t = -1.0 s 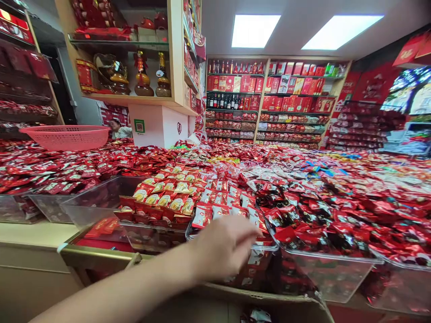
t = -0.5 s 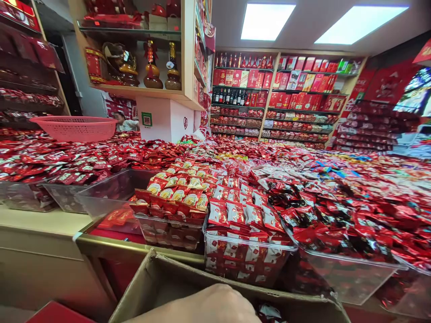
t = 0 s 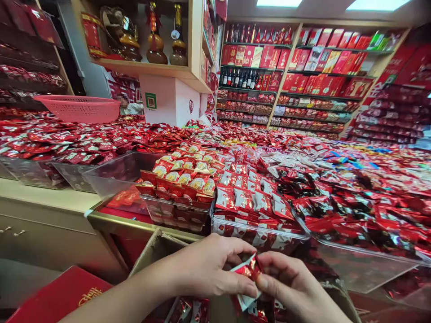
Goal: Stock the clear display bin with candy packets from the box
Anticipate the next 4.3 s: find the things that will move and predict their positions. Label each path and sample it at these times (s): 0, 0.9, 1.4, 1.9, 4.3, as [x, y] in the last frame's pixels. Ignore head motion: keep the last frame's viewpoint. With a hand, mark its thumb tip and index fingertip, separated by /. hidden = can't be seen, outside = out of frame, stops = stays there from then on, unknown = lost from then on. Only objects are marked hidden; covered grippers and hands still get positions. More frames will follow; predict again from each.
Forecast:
red and white candy packet: [248, 278] [252, 270] [254, 266] hidden hidden
left hand: [258, 291]/[266, 264] [251, 272]/[258, 241] [248, 260]/[253, 238] [237, 222]/[240, 212] [253, 246]/[258, 232]
right hand: [253, 279]/[245, 276] [267, 260]/[260, 261] unknown

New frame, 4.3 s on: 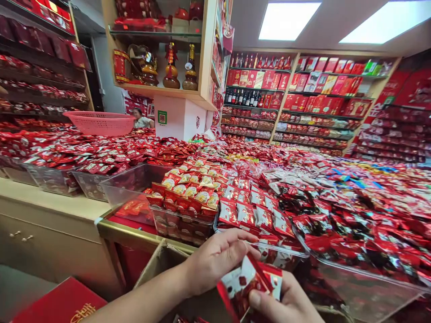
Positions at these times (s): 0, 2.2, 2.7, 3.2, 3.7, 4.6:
left hand: [254, 257]/[259, 245] [247, 174]/[242, 171] [237, 177]/[234, 174] [259, 189]/[260, 186] [262, 244]/[255, 242] [237, 233]/[241, 221]

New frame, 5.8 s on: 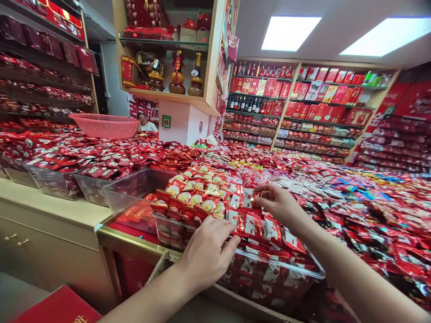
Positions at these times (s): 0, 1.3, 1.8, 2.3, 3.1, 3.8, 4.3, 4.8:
red and white candy packet: hidden hidden hidden [267, 309] [279, 303] [287, 297] [289, 298] [306, 258]
red and white candy packet: hidden hidden hidden hidden [260, 273] [265, 278] [262, 289] [264, 274]
left hand: [238, 238]/[243, 230] [267, 304]/[274, 298] [273, 320]/[280, 314] outside/[287, 282] [283, 294]/[269, 261] [287, 322]/[281, 262] outside/[283, 267] [283, 296]/[272, 255]

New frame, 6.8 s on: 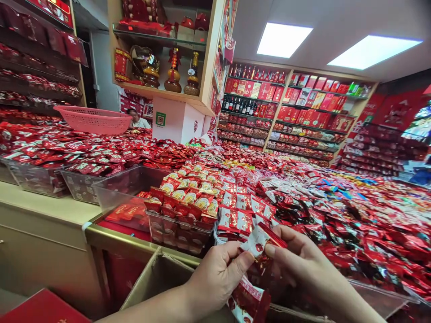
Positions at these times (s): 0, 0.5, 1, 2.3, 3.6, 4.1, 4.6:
red and white candy packet: [262, 244] [271, 273] [274, 186] hidden hidden hidden hidden
red and white candy packet: [248, 301] hidden hidden [242, 286] [251, 275] [268, 183] [260, 186]
left hand: [255, 254]/[256, 273] [267, 282]/[248, 298] [262, 285]/[264, 299] [240, 243]/[245, 253] [249, 285]/[255, 243] [250, 264]/[248, 232] [245, 281]/[257, 262]
right hand: [263, 245]/[265, 246] [274, 249]/[272, 260] [279, 188]/[281, 194] [259, 240]/[254, 245] unknown

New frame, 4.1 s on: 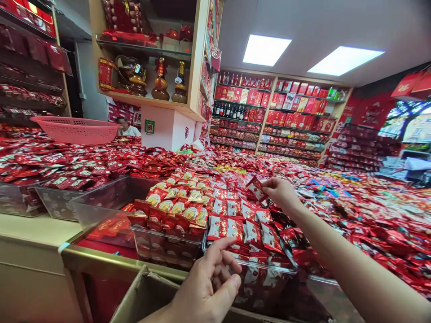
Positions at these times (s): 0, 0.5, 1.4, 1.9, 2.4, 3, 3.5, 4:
red and white candy packet: hidden hidden hidden hidden hidden [259, 296] [255, 293] [269, 256]
left hand: [239, 279]/[237, 243] [234, 298]/[247, 276] outside/[248, 318] outside/[251, 314] [241, 274]/[250, 299] [266, 307]/[266, 292] [261, 317]/[261, 320] [239, 317]/[242, 310]
right hand: [262, 188]/[261, 190] [248, 197]/[252, 200] outside unknown

